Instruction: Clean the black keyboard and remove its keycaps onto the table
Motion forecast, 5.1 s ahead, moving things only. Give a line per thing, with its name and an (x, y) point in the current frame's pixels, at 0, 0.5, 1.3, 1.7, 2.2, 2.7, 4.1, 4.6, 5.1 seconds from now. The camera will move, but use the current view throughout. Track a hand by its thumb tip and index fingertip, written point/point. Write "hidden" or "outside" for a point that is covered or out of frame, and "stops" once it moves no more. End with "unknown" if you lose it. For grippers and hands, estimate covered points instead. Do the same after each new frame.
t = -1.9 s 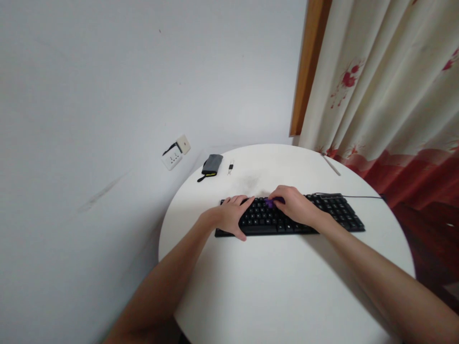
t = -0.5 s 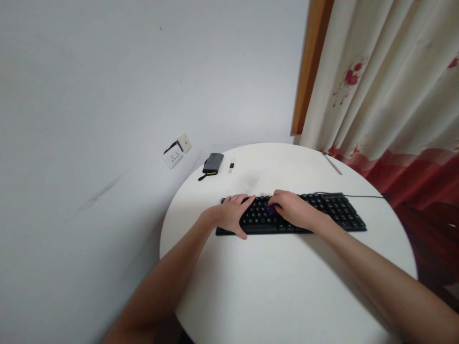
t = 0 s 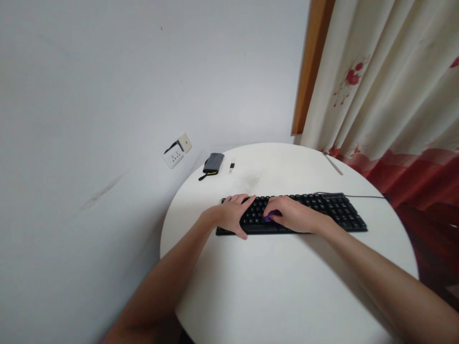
purple cleaning cloth: (270, 216) (266, 226) (277, 211) (269, 229) (274, 220) (278, 221) (290, 189) (294, 188) (297, 189)
right hand: (276, 215)/(266, 220) (270, 222)/(261, 227) (283, 208)/(274, 213) (275, 222)/(266, 230) (277, 220)/(267, 226) (285, 216)/(275, 222) (293, 190)/(286, 190) (297, 189)/(290, 189) (301, 189)/(293, 189)

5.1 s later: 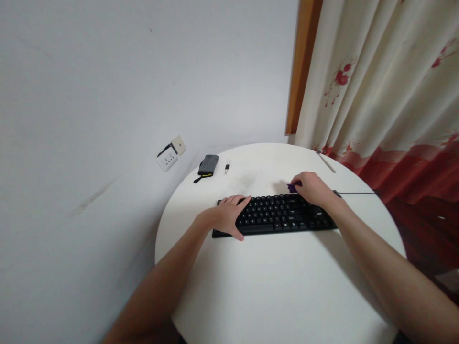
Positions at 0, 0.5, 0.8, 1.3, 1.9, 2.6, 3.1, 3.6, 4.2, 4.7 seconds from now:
purple cleaning cloth: (293, 187) (287, 184) (289, 193) (285, 198) (298, 195) (286, 210) (282, 210) (294, 204) (297, 215) (297, 209)
right hand: (297, 187)/(289, 188) (291, 184)/(284, 185) (296, 192)/(289, 193) (292, 196)/(283, 199) (303, 194)/(294, 196) (292, 207)/(283, 210) (288, 208)/(279, 211) (300, 202)/(291, 206) (303, 212)/(294, 216) (306, 213)/(297, 217)

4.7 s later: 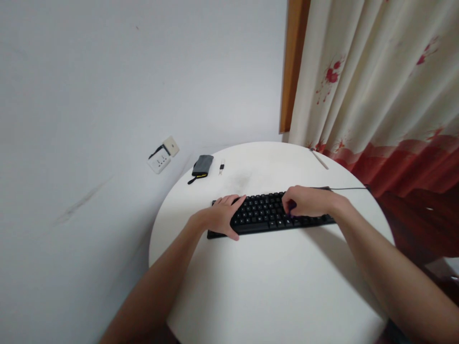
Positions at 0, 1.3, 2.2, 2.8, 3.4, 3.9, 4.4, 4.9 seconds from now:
purple cleaning cloth: (290, 207) (315, 214) (348, 196) (346, 192) (346, 191) (309, 188) (309, 189) (338, 186)
right hand: (299, 211)/(290, 215) (323, 213)/(310, 214) (351, 195)/(340, 195) (352, 191)/(340, 191) (348, 189)/(336, 189) (319, 188)/(309, 188) (316, 188)/(306, 189) (342, 183)/(332, 186)

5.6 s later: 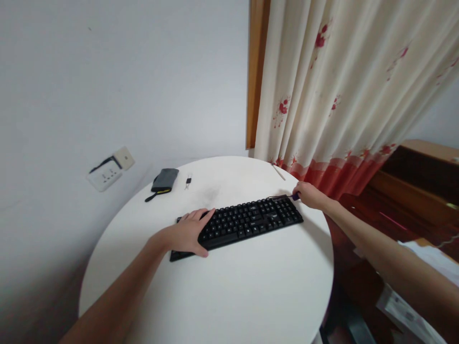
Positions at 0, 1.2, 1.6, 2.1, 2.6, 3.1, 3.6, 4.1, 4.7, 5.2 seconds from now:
purple cleaning cloth: (296, 196) (305, 214) (275, 231) (303, 224) (274, 234) (252, 224) (266, 216) (262, 219) (264, 218) (267, 215)
black keyboard: (240, 222) (240, 222) (240, 222) (240, 222) (240, 222) (240, 222) (240, 222) (239, 225) (246, 226) (250, 225)
left hand: (204, 255)/(214, 209) (203, 253)/(213, 209) (204, 253)/(214, 208) (204, 254)/(215, 209) (205, 255)/(215, 209) (204, 233)/(206, 204) (180, 219)/(183, 220) (181, 219)/(179, 226) (186, 222)/(184, 228) (190, 224)/(190, 229)
right hand: (298, 194)/(291, 197) (307, 216)/(301, 213) (279, 233)/(270, 232) (301, 224)/(294, 221) (281, 233)/(270, 235) (259, 228)/(250, 227) (270, 217)/(261, 215) (267, 220)/(258, 217) (269, 220)/(259, 217) (271, 218)/(262, 214)

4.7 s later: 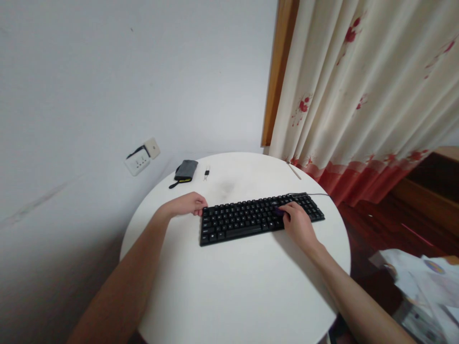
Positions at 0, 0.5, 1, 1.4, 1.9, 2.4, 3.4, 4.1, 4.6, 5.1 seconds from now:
purple cleaning cloth: (280, 211) (283, 209) (283, 208) (269, 207) (252, 214) (240, 206) (253, 197) (250, 198) (204, 239) (223, 227)
right hand: (285, 214)/(275, 210) (287, 212)/(278, 208) (287, 210)/(278, 206) (276, 209)/(268, 208) (260, 211)/(249, 210) (249, 205)/(239, 206) (258, 199)/(252, 200) (253, 200)/(247, 200) (214, 245)/(205, 246) (232, 226)/(224, 227)

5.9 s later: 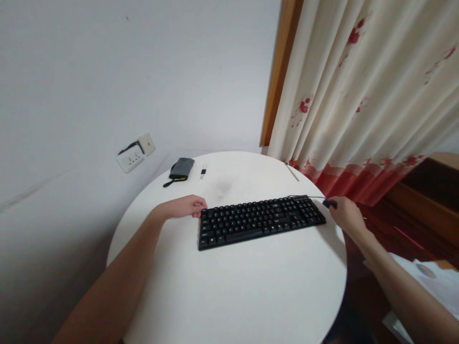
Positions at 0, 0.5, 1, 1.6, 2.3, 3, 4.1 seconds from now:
purple cleaning cloth: (328, 204) (315, 182) (283, 165) (277, 167) (281, 168) stops
small black keycap puller: (203, 172) (203, 172) (203, 172) (203, 172) (203, 172) (217, 174) (262, 194)
left hand: (205, 212)/(205, 215) (205, 211)/(205, 215) (203, 210)/(204, 215) (205, 209)/(204, 214) (202, 182)/(202, 185) (214, 177)/(215, 178) (220, 212)/(218, 213)
right hand: (331, 205)/(327, 202) (314, 176)/(314, 172) (287, 161)/(287, 156) (279, 169)/(276, 168) (253, 184)/(248, 182) (254, 194)/(249, 186) (256, 192)/(256, 194)

